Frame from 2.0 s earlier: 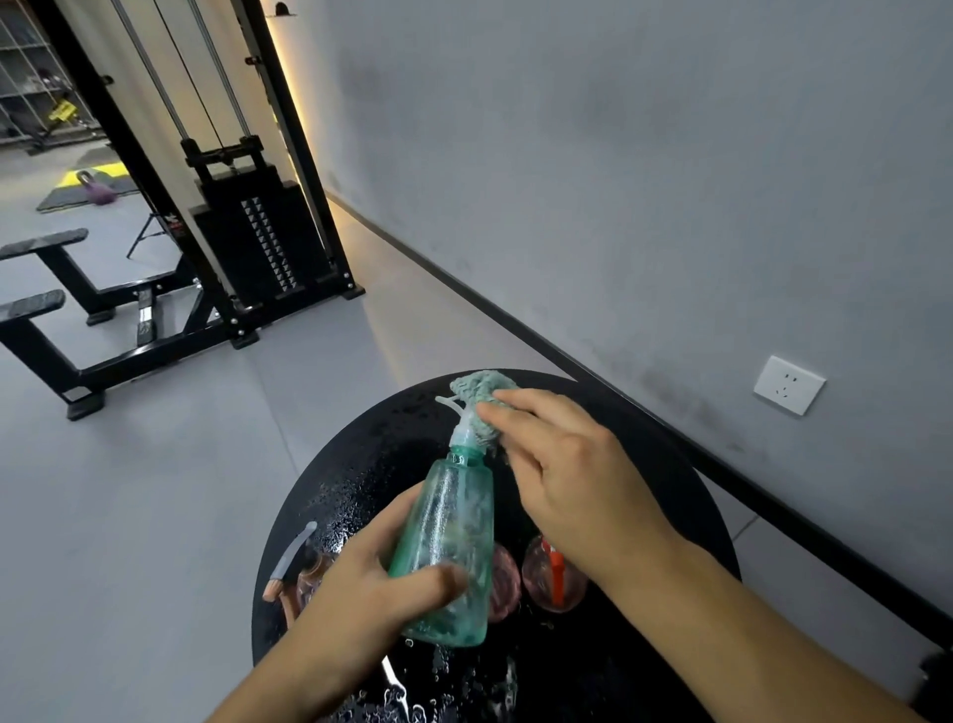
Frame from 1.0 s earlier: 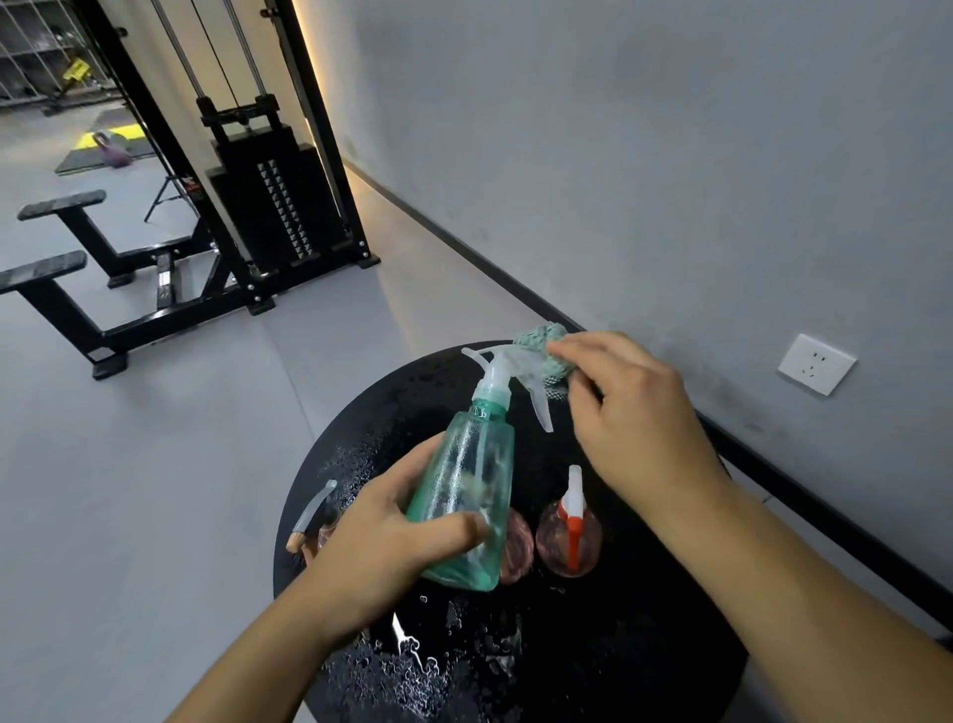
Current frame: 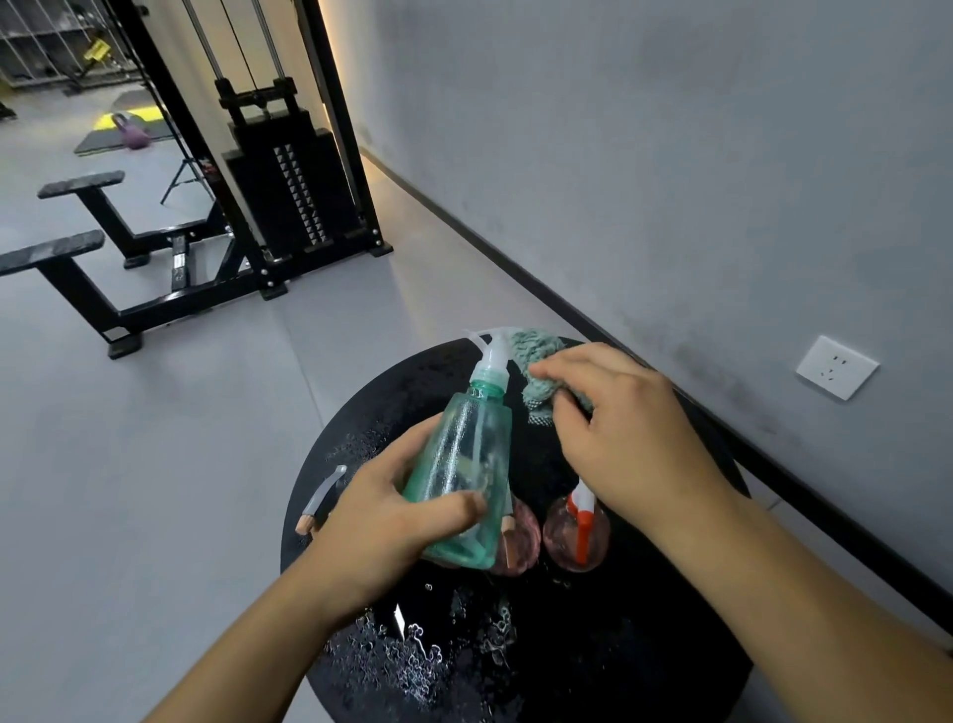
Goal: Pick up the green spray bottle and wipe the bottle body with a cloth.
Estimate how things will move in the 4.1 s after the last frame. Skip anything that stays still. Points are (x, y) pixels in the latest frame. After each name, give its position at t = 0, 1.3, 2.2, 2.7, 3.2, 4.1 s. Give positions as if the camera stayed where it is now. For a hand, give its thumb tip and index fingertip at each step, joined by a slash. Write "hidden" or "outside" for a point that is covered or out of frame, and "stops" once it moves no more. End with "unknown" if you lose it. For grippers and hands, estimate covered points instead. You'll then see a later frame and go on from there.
green cleaning cloth: (539, 370) (545, 388) (547, 383) (545, 391) (548, 392) (498, 358)
left hand: (475, 514)/(480, 420) (482, 510)/(483, 417) (491, 513)/(492, 419) (469, 498)/(477, 421) (475, 474)/(474, 419) (476, 523)/(469, 411)
right hand: (567, 391)/(532, 363) (563, 400)/(534, 373) (557, 396)/(530, 367) (556, 386)/(539, 356) (557, 393)/(542, 372) (549, 373)/(508, 345)

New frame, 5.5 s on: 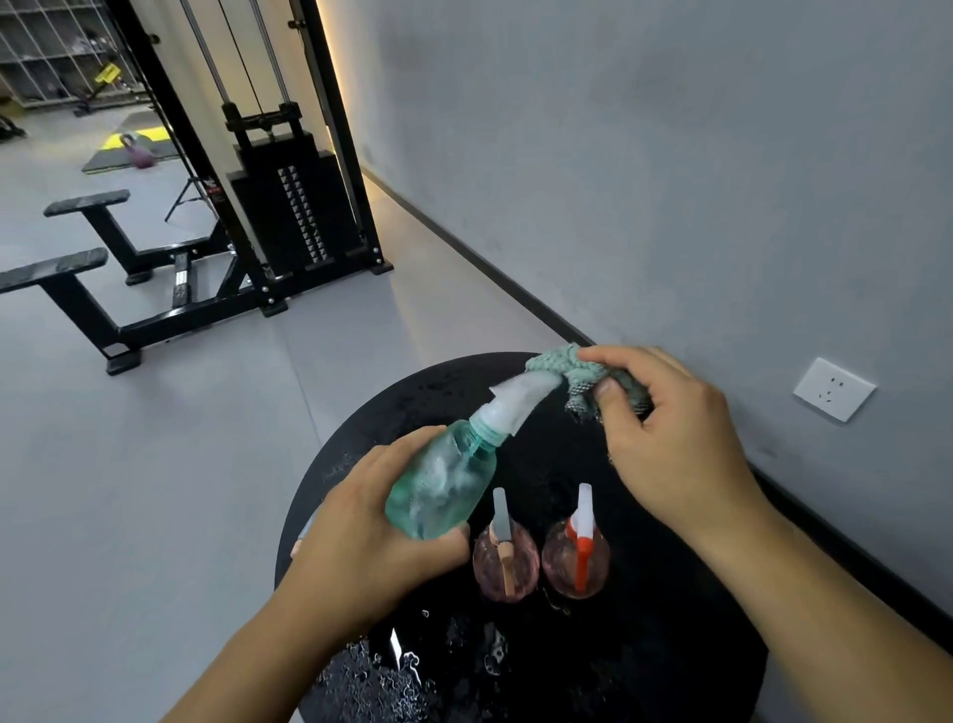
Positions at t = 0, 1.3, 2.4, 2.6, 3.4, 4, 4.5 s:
green spray bottle: (453, 470) (419, 456) (439, 476) (456, 477) (471, 493) (477, 504) (481, 512)
green cleaning cloth: (581, 376) (579, 389) (577, 389) (569, 382) (519, 396) (532, 405) (544, 404)
left hand: (467, 541)/(462, 439) (454, 485)/(444, 460) (405, 486)/(425, 509) (467, 531)/(478, 492) (482, 529)/(491, 466) (481, 533)/(493, 476) (491, 542)/(493, 478)
right hand: (611, 384)/(582, 356) (599, 394)/(576, 367) (596, 395)/(575, 362) (586, 385)/(571, 352) (543, 422)/(516, 393) (554, 426)/(525, 399) (563, 421)/(535, 396)

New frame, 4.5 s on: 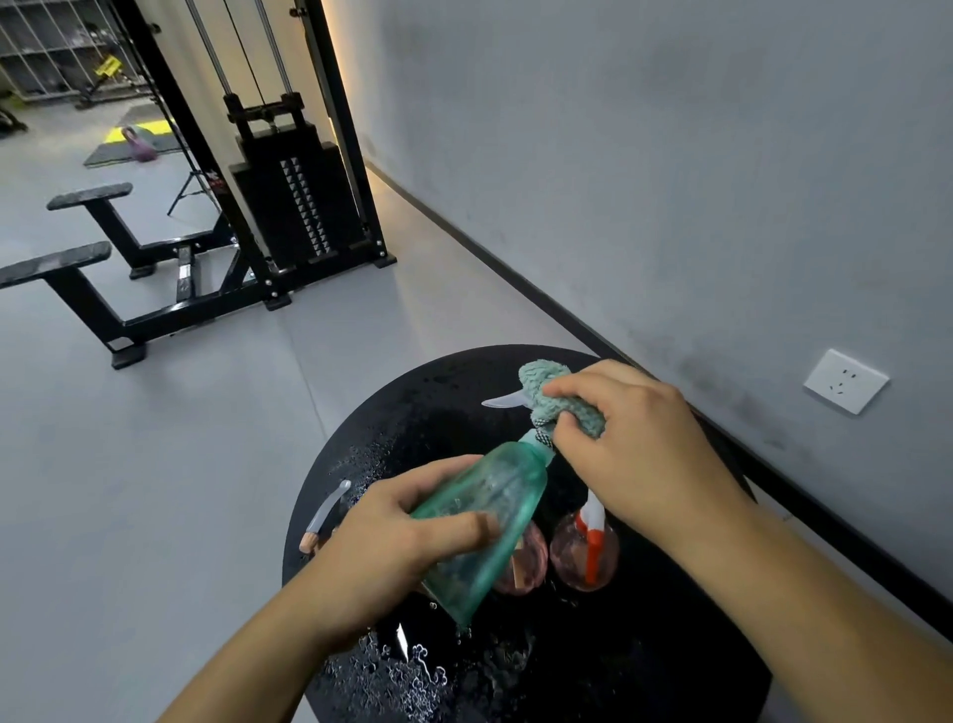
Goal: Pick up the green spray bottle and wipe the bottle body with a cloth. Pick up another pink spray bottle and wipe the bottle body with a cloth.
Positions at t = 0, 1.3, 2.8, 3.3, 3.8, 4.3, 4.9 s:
green spray bottle: (491, 504) (496, 511) (353, 480) (437, 561) (439, 557) (435, 557) (431, 608)
green cleaning cloth: (554, 395) (536, 412) (595, 424) (619, 436) (604, 445) (599, 450) (594, 459)
left hand: (502, 534)/(503, 469) (494, 545)/(491, 474) (391, 492)/(361, 445) (470, 559)/(427, 500) (456, 566)/(422, 520) (459, 569)/(422, 525) (439, 578)/(386, 561)
right hand: (574, 411)/(545, 386) (552, 422)/(524, 395) (608, 427)/(593, 397) (633, 436)/(614, 406) (620, 442)/(601, 417) (615, 450)/(594, 425) (610, 459)/(591, 433)

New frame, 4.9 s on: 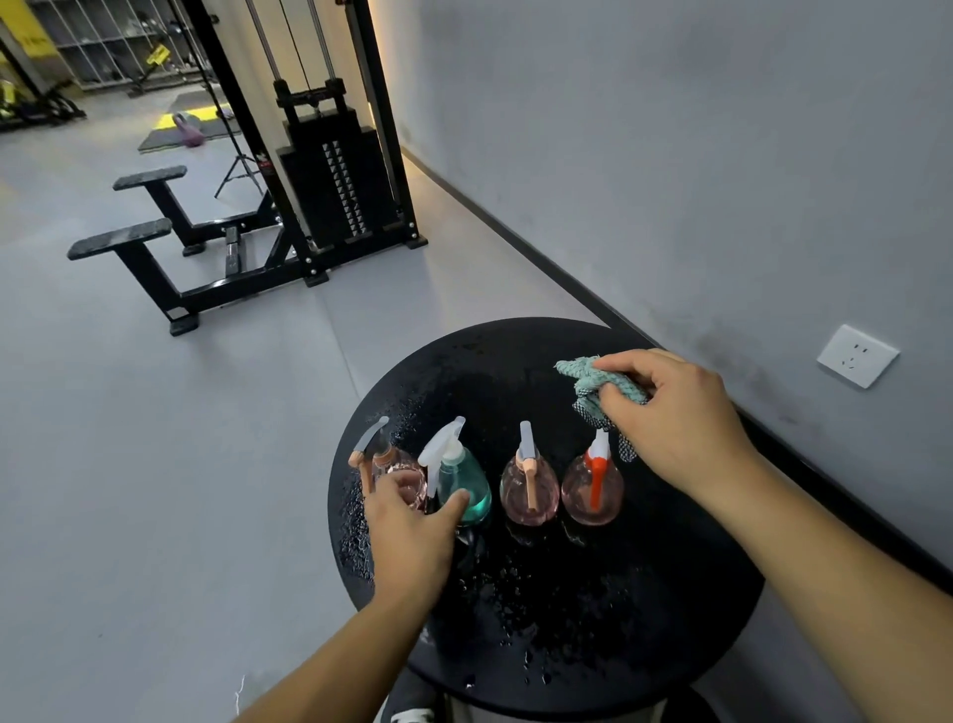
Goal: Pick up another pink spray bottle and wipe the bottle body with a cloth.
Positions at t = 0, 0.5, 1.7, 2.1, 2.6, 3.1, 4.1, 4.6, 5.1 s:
green spray bottle: (462, 479) (471, 456) stops
green cleaning cloth: (599, 388) (631, 396) (644, 390) (647, 376) (601, 357) (550, 381) (547, 388) (556, 375) (529, 376)
pink spray bottle with grey and peach trigger: (529, 486) (529, 486) (532, 476) (499, 393) (502, 396) (508, 383) (517, 388) (501, 374) (493, 374)
left hand: (465, 491)/(421, 476) (515, 460)/(512, 437) (523, 449)/(526, 446) (438, 344)/(465, 350) (441, 346)/(465, 362) (459, 342)/(482, 356) (490, 351)/(505, 353) (452, 340)/(465, 352) (450, 338)/(466, 350)
right hand: (612, 388)/(597, 366) (645, 396)/(627, 374) (658, 386)/(644, 365) (661, 374)/(645, 352) (612, 356)/(599, 333) (554, 374)/(542, 352) (549, 372)/(550, 358) (553, 371)/(552, 347) (532, 384)/(524, 353)

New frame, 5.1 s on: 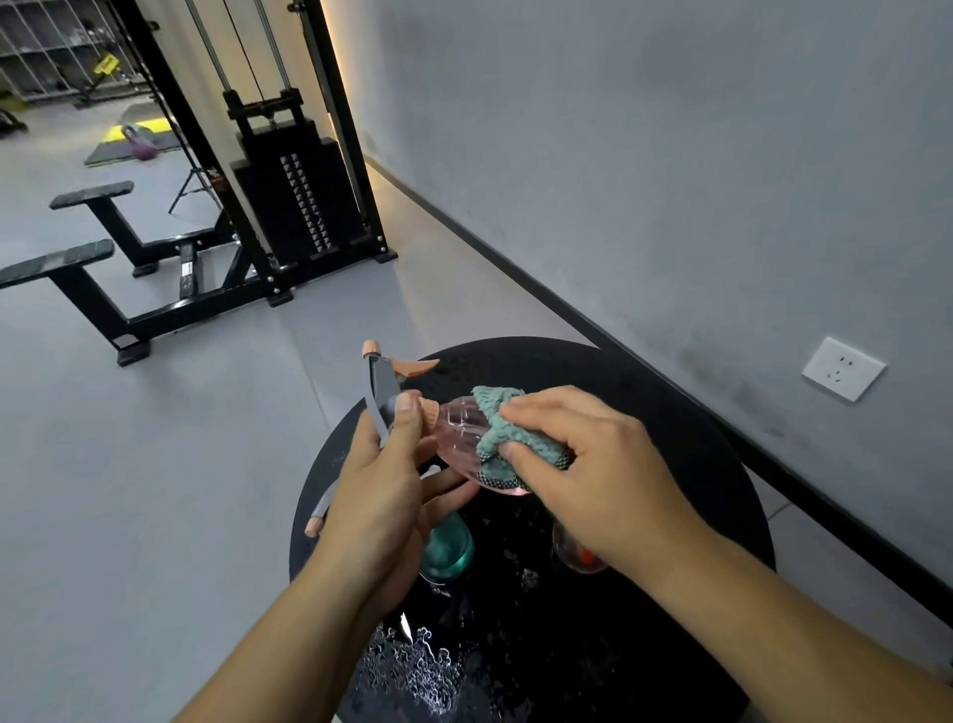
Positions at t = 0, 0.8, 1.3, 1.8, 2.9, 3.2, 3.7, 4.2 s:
green cleaning cloth: (511, 434) (524, 419) (536, 410) (508, 425) (510, 429) (519, 425) (524, 425) (539, 419)
pink spray bottle with grey and peach trigger: (468, 435) (457, 417) (461, 411) (468, 433) (473, 440) (473, 434) (470, 431) (466, 425)
left hand: (415, 394)/(435, 404) (380, 372)/(397, 392) (389, 376)/(401, 388) (430, 394)/(438, 394) (437, 400)/(448, 394) (427, 394)/(438, 399) (413, 387)/(425, 391) (399, 382)/(411, 387)
right hand: (515, 444)/(503, 406) (527, 420)/(527, 387) (548, 403)/(545, 377) (511, 435)/(500, 398) (513, 426)/(505, 399) (522, 425)/(510, 394) (526, 425)/(515, 394) (539, 410)/(533, 385)

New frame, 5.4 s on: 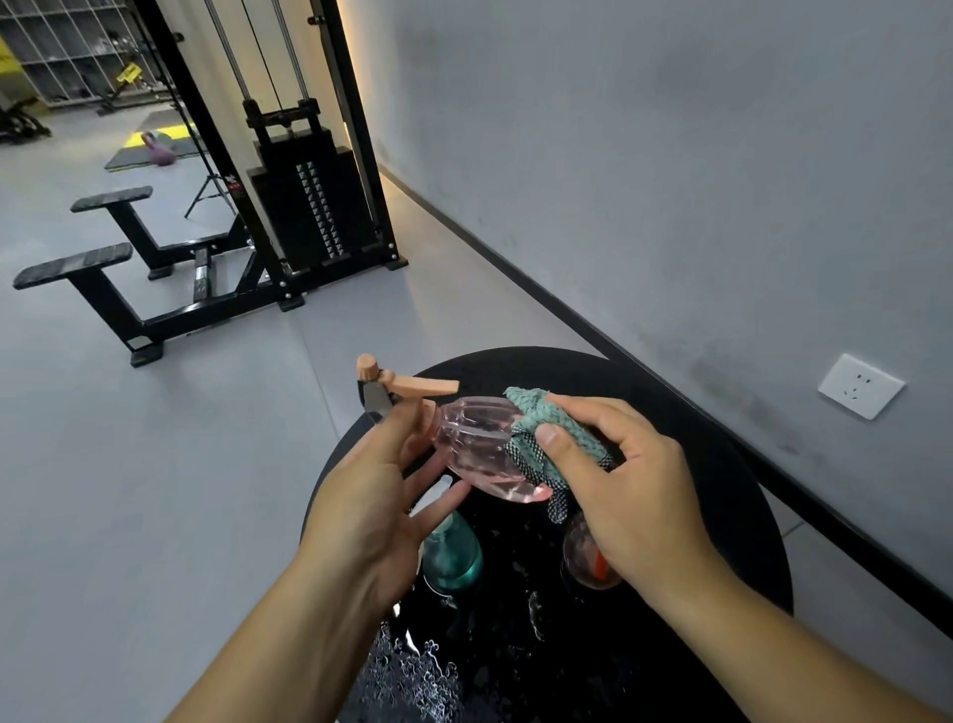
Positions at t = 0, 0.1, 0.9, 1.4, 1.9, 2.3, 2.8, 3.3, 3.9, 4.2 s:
green cleaning cloth: (546, 437) (549, 444) (517, 439) (530, 431) (553, 433) (566, 427) (525, 440) (547, 432) (576, 417) (563, 415)
pink spray bottle with grey and peach trigger: (479, 441) (485, 450) (485, 454) (486, 442) (490, 439) (502, 435) (486, 444) (493, 440) (509, 420) (493, 419)
left hand: (426, 397)/(446, 406) (440, 412)/(455, 416) (465, 416)/(476, 419) (450, 411)/(464, 414) (438, 410)/(454, 417) (445, 410)/(461, 417) (454, 413)/(473, 422) (444, 408)/(464, 415) (462, 448)/(475, 412) (425, 399)/(454, 425)
right hand: (554, 430)/(551, 400) (552, 436)/(548, 405) (526, 449)/(515, 414) (533, 442)/(524, 406) (553, 425)/(545, 402) (569, 414)/(560, 391) (530, 452)/(517, 418) (549, 430)/(539, 403) (578, 407)/(575, 379) (571, 415)/(567, 388)

